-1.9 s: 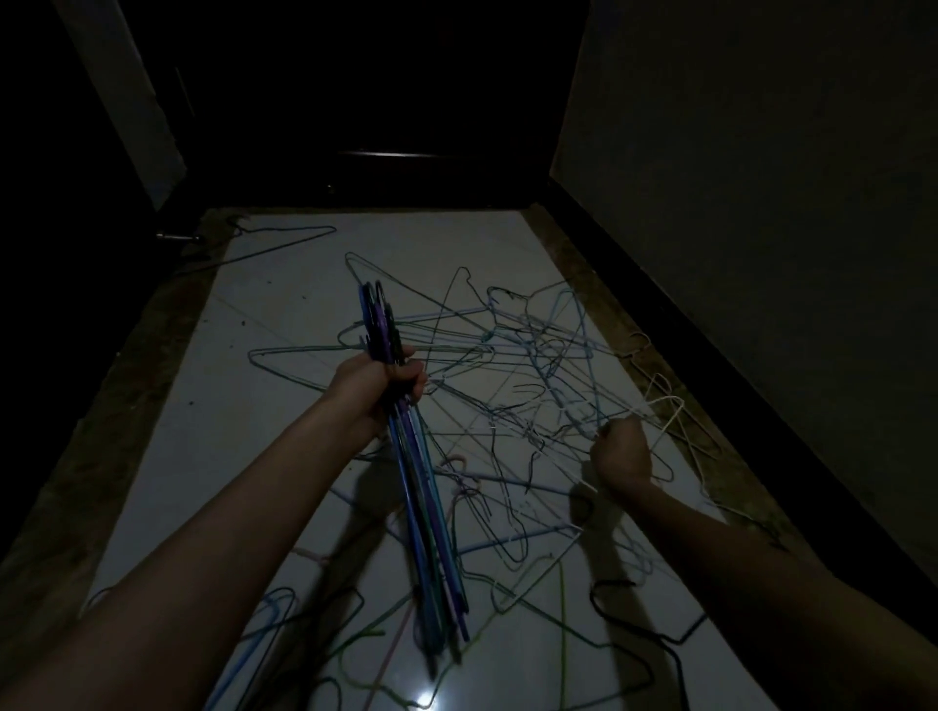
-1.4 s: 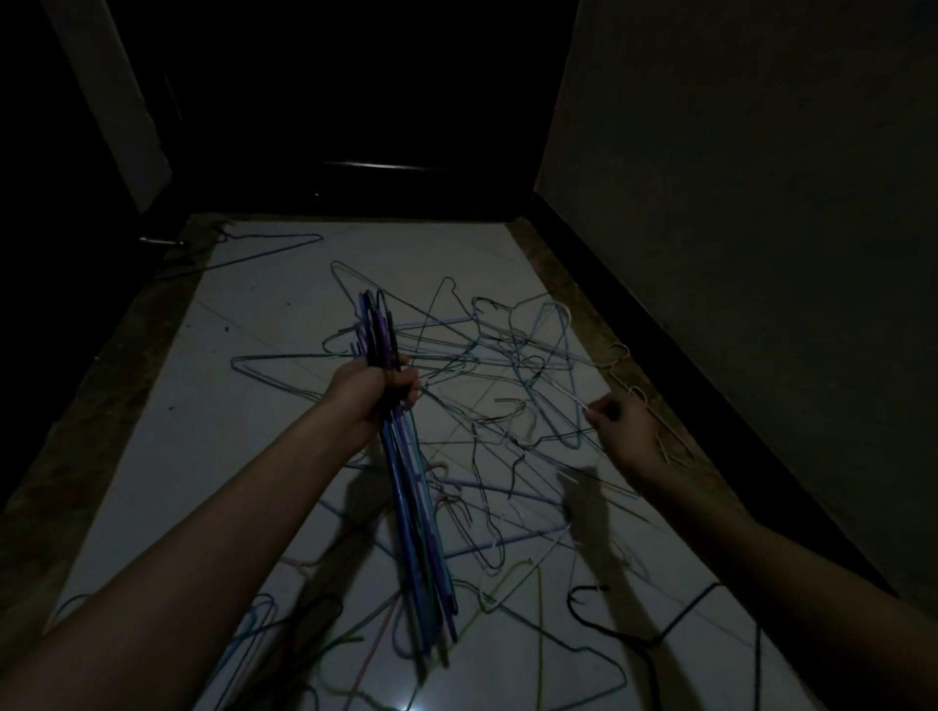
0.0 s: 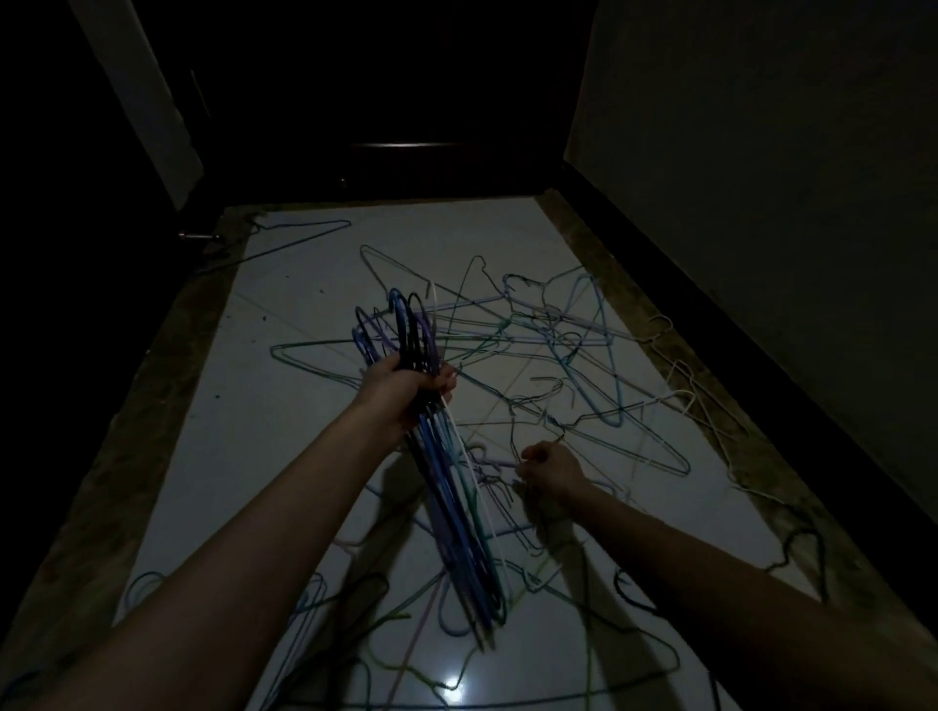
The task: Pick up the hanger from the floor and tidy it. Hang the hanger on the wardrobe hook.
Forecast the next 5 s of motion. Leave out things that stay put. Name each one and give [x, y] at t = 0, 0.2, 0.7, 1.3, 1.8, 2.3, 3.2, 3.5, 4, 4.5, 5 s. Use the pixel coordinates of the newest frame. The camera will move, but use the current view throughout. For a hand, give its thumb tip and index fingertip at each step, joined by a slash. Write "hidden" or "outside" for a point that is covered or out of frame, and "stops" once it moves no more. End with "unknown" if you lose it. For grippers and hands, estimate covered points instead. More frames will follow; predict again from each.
bunch of colored hangers: [437, 462] [437, 463] [415, 461] [427, 458] [432, 463] [427, 458] [425, 411] [412, 403] [390, 382] [377, 134] hidden
white wire hanger: [457, 437] [453, 439] [435, 446] [450, 447] [453, 452] [450, 446] [441, 397] [428, 390] [400, 370] [386, 120] hidden
thin pale wire hanger: [510, 506] [508, 509] [533, 474] [543, 429] [556, 446] [565, 421] [455, 390] [436, 388] [406, 366] [387, 52] hidden
purple hanger: hidden hidden hidden hidden hidden hidden [428, 403] [415, 396] [393, 375] [376, 128] hidden
left hand: [442, 389]/[443, 360] [438, 394]/[442, 369] [417, 393]/[416, 363] [430, 384]/[431, 359] [432, 392]/[434, 364] [425, 382]/[428, 355] [423, 360]/[407, 322] [407, 355]/[389, 323] [400, 342]/[392, 321] [374, 58]/[369, 29] unknown
right hand: [518, 470]/[524, 460] [513, 467]/[520, 460] [550, 451]/[539, 444] [568, 428]/[594, 398] [594, 424]/[587, 421] [554, 404]/[551, 406] [461, 378]/[457, 377] [456, 378]/[448, 379] [437, 391]/[440, 353] [455, 137]/[444, 105] unknown

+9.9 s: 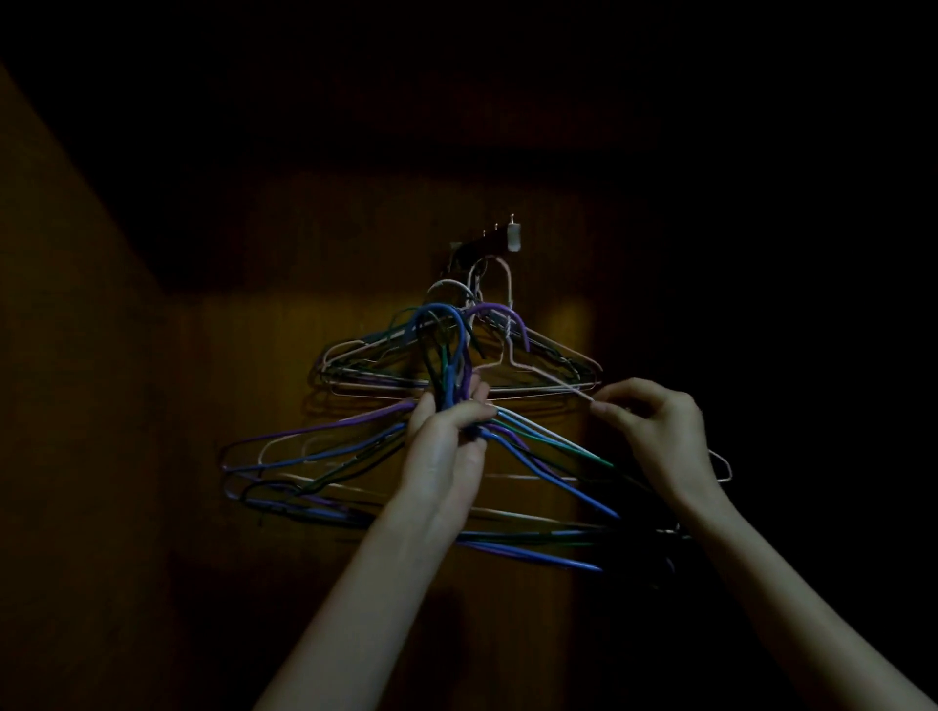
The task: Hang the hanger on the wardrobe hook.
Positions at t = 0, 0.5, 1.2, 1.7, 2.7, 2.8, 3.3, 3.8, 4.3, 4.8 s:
bunch of colored hangers: [447, 472] [421, 434] [411, 424] [409, 452] [411, 535] [399, 528] [401, 499] [404, 450] [407, 419] [406, 430]
white wire hanger: [454, 462] [424, 423] [412, 415] [414, 439] [460, 472] [482, 473] [498, 450] [511, 360] [481, 359] [477, 359]
thin pale wire hanger: [509, 425] [499, 346] [477, 354] [478, 355] [470, 353] stops
purple hanger: [454, 469] [426, 431] [417, 421] [416, 449] [420, 531] [408, 524] [410, 495] [411, 447] [413, 416] [413, 427]
left hand: [491, 417]/[445, 379] [455, 385]/[417, 341] [449, 380]/[418, 333] [454, 406]/[425, 350] [463, 480]/[437, 410] [450, 471]/[422, 407] [451, 445]/[401, 387] [445, 400]/[417, 348] [444, 372]/[415, 325] [442, 382]/[401, 341]
right hand: [590, 402]/[585, 397] [568, 328]/[565, 322] [533, 343]/[531, 341] [525, 356]/[531, 341] [523, 417]/[519, 424] [538, 414]/[532, 421] [576, 414]/[568, 403] [574, 327]/[568, 321] [534, 317]/[527, 314] [528, 334]/[524, 331]

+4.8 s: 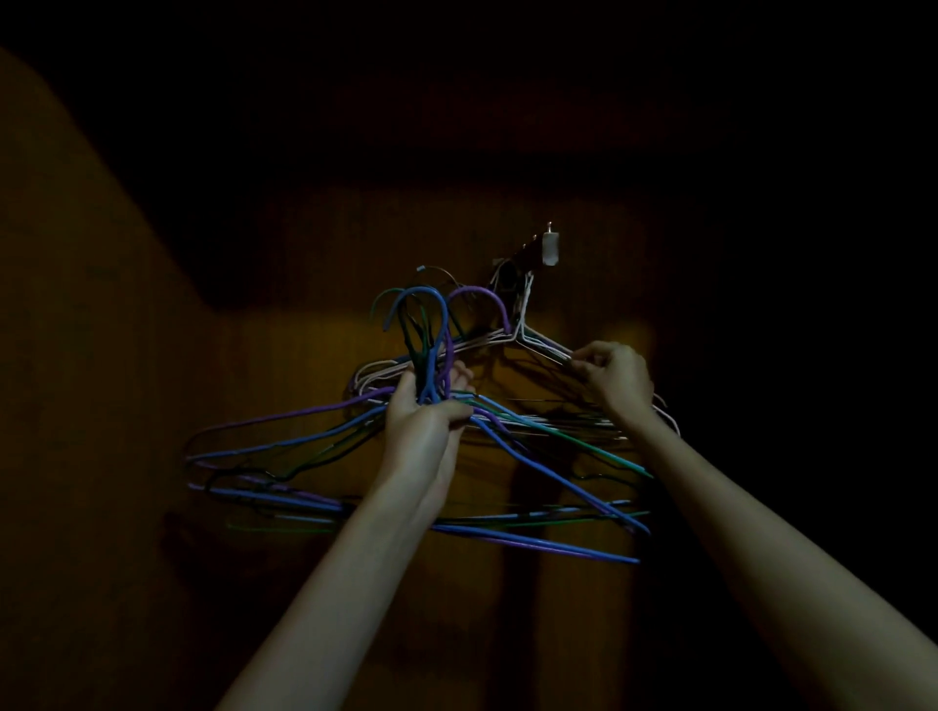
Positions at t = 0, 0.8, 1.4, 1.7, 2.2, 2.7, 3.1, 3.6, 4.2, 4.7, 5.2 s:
bunch of colored hangers: [425, 466] [414, 529] [391, 567] [394, 560] [416, 626] outside outside outside outside [429, 587] [420, 491]
dark olive wire hanger: hidden [434, 510] [458, 496] [499, 496] [535, 556] [589, 674] outside outside outside [534, 545] [543, 386]
worn light blue wire hanger: hidden hidden hidden hidden [431, 615] outside outside outside outside [447, 578] [434, 484]
purple hanger: [432, 463] [423, 526] [401, 563] [404, 557] [427, 619] outside outside outside outside [441, 582] [429, 487]
left hand: [466, 414]/[427, 365] [462, 439]/[453, 400] [451, 464]/[444, 423] [443, 470]/[417, 424] [482, 523]/[467, 467] [459, 616]/[447, 543] outside/[432, 642] outside/[415, 646] [491, 655]/[474, 567] [494, 491]/[480, 447] [468, 409]/[456, 373]
right hand: [576, 360]/[571, 356] [498, 434]/[482, 428] [522, 430]/[501, 427] [565, 429]/[545, 430] [541, 450]/[521, 438] [578, 566]/[563, 558] [617, 639]/[608, 606] [562, 639]/[568, 621] [537, 603]/[539, 612] [633, 517]/[630, 512] [617, 356]/[613, 351]

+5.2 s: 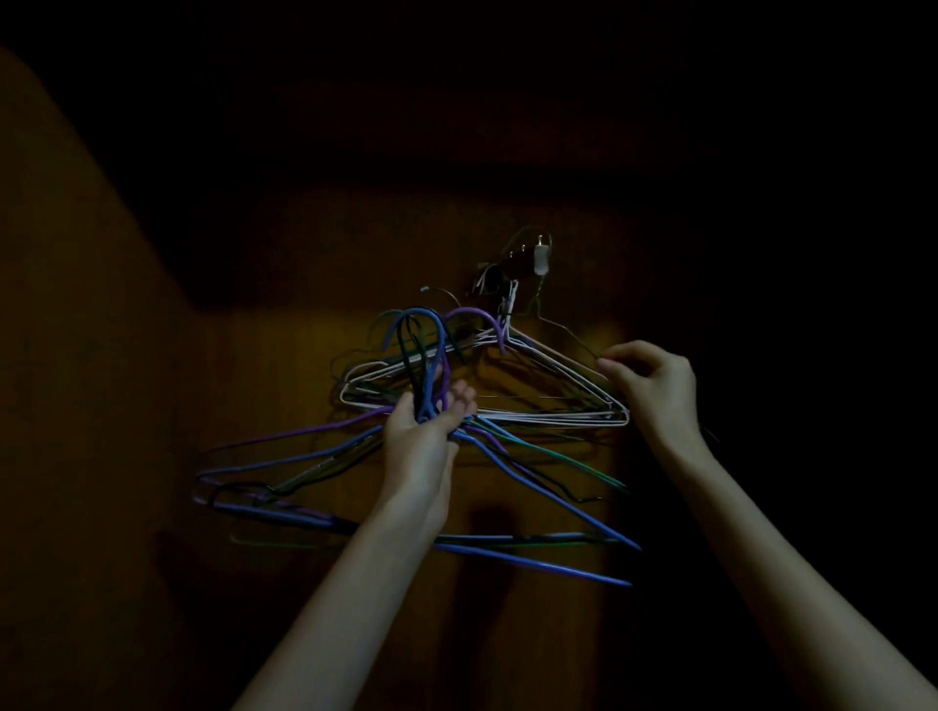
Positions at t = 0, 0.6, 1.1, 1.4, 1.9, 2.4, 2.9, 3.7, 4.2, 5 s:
bunch of colored hangers: [422, 484] [419, 467] [415, 491] [429, 524] [427, 561] [439, 588] [414, 672] [418, 680] [440, 624] [448, 500]
dark olive wire hanger: [531, 384] [500, 388] stops
worn light blue wire hanger: [435, 476] [435, 455] [427, 483] [444, 517] [469, 537] [519, 570] [552, 656] [535, 672] [499, 620] [546, 423]
purple hanger: [431, 479] [426, 461] [422, 486] [437, 519] [434, 555] [448, 582] [425, 662] [429, 671] [450, 616] [455, 494]
left hand: [466, 407]/[454, 373] [458, 394]/[447, 366] [455, 413]/[427, 388] [470, 439]/[445, 408] [463, 470]/[429, 436] [482, 486]/[475, 448] [468, 545]/[470, 486] [471, 552]/[472, 494] [488, 511]/[483, 465] [488, 410]/[485, 375]
right hand: [598, 357]/[594, 353] [558, 365]/[556, 365] [551, 378]/[549, 363] [497, 444]/[485, 439] [518, 442]/[509, 448] [524, 464]/[508, 447] [553, 530]/[534, 527] [529, 502]/[519, 492] [532, 494]/[531, 486] [625, 388]/[620, 379]

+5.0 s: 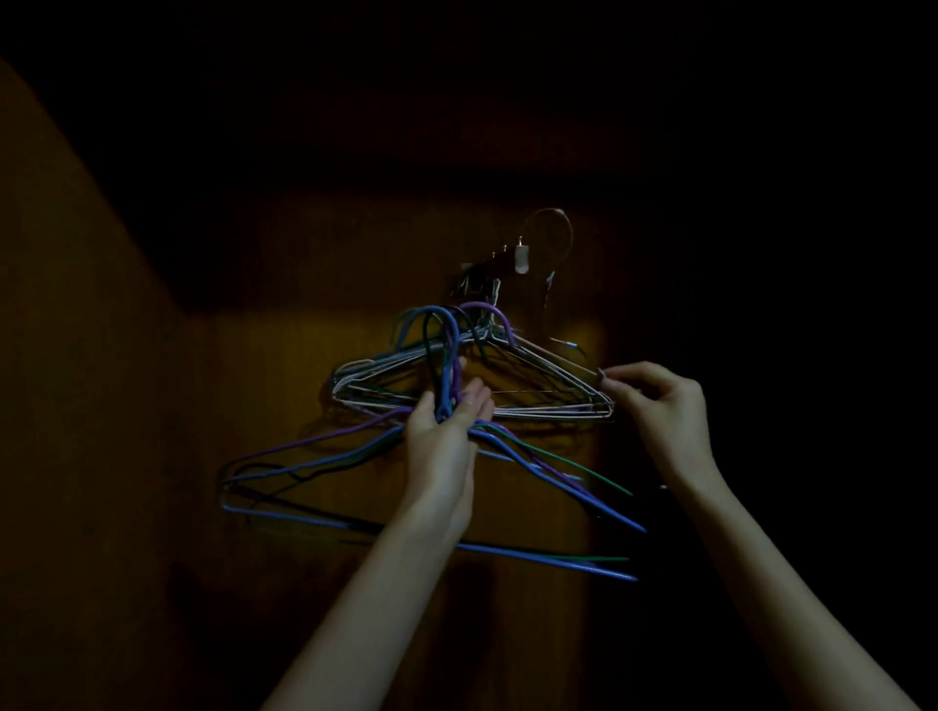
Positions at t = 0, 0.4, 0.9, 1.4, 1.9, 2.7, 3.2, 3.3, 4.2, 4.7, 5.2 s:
bunch of colored hangers: [437, 487] [424, 464] [417, 462] [417, 488] [417, 540] [437, 586] [451, 628] [456, 631] [471, 608] [444, 555] [432, 517]
worn light blue wire hanger: [528, 410] [494, 387] [485, 392] stops
purple hanger: [444, 481] [431, 459] [423, 456] [424, 482] [428, 531] [501, 544] [550, 608] [560, 609] [516, 583] [490, 528] [519, 412]
left hand: [474, 401]/[471, 368] [454, 384]/[435, 365] [441, 387]/[413, 371] [445, 412]/[428, 383] [453, 449]/[450, 413] [483, 482]/[480, 433] [492, 510]/[494, 453] [496, 518]/[498, 458] [509, 508]/[481, 471] [476, 454]/[451, 427] [457, 427]/[451, 392]
right hand: [601, 379]/[597, 371] [554, 355]/[549, 349] [539, 372]/[533, 367] [525, 387]/[524, 373] [470, 470]/[468, 469] [513, 464]/[505, 457] [534, 514]/[522, 502] [537, 527]/[533, 513] [514, 476]/[512, 474] [564, 490]/[563, 484] [591, 381]/[586, 374]

